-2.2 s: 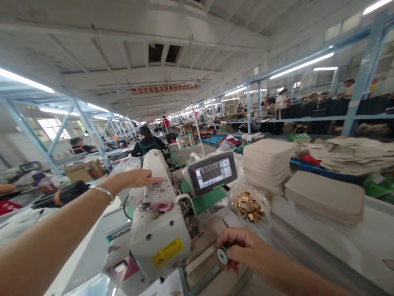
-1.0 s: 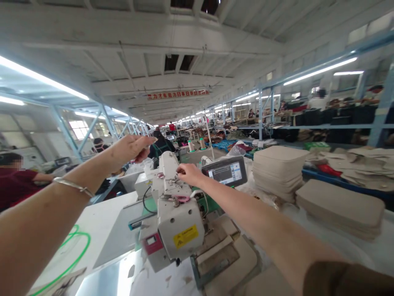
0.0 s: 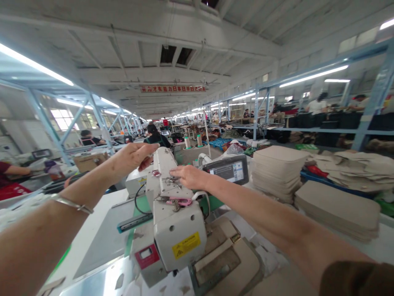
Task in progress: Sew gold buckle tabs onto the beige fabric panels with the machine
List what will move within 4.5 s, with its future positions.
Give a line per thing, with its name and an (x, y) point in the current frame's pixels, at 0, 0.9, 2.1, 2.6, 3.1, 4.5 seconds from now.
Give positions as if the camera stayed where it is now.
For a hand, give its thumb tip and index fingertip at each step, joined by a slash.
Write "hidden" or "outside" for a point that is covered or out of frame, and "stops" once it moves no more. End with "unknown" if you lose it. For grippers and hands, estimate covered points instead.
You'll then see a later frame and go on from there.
left hand: (158, 147)/(147, 165) (158, 141)/(150, 157) (165, 173)/(163, 178) (170, 173)/(167, 177) (173, 171)/(172, 175) (168, 172)/(169, 174)
right hand: (182, 178)/(169, 177) (183, 178)/(169, 173) (200, 182)/(197, 187) (206, 180)/(202, 188) (202, 182)/(199, 189) (202, 180)/(200, 187)

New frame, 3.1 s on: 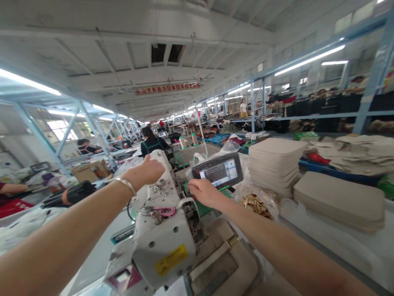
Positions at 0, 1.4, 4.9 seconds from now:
right hand: (190, 186)/(188, 194) (190, 184)/(189, 191) (176, 183)/(176, 188)

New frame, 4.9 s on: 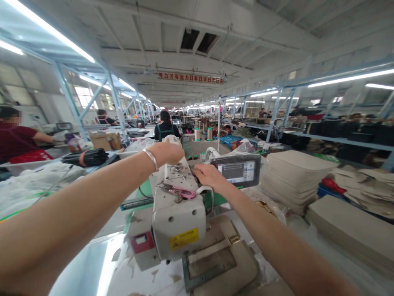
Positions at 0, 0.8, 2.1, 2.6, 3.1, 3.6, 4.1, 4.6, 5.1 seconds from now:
bobbin wound with white thread: hidden hidden hidden hidden (168, 138) (167, 136) (107, 251) outside outside
pink thread snips: (181, 192) (181, 192) (185, 193) (189, 154) (186, 163) (182, 165) (169, 190) stops
right hand: (195, 169)/(193, 174) (194, 166)/(193, 172) (170, 195)/(178, 195) (190, 154)/(187, 155) (185, 165)/(189, 163) (180, 165)/(183, 165) (185, 236)/(181, 238) outside outside

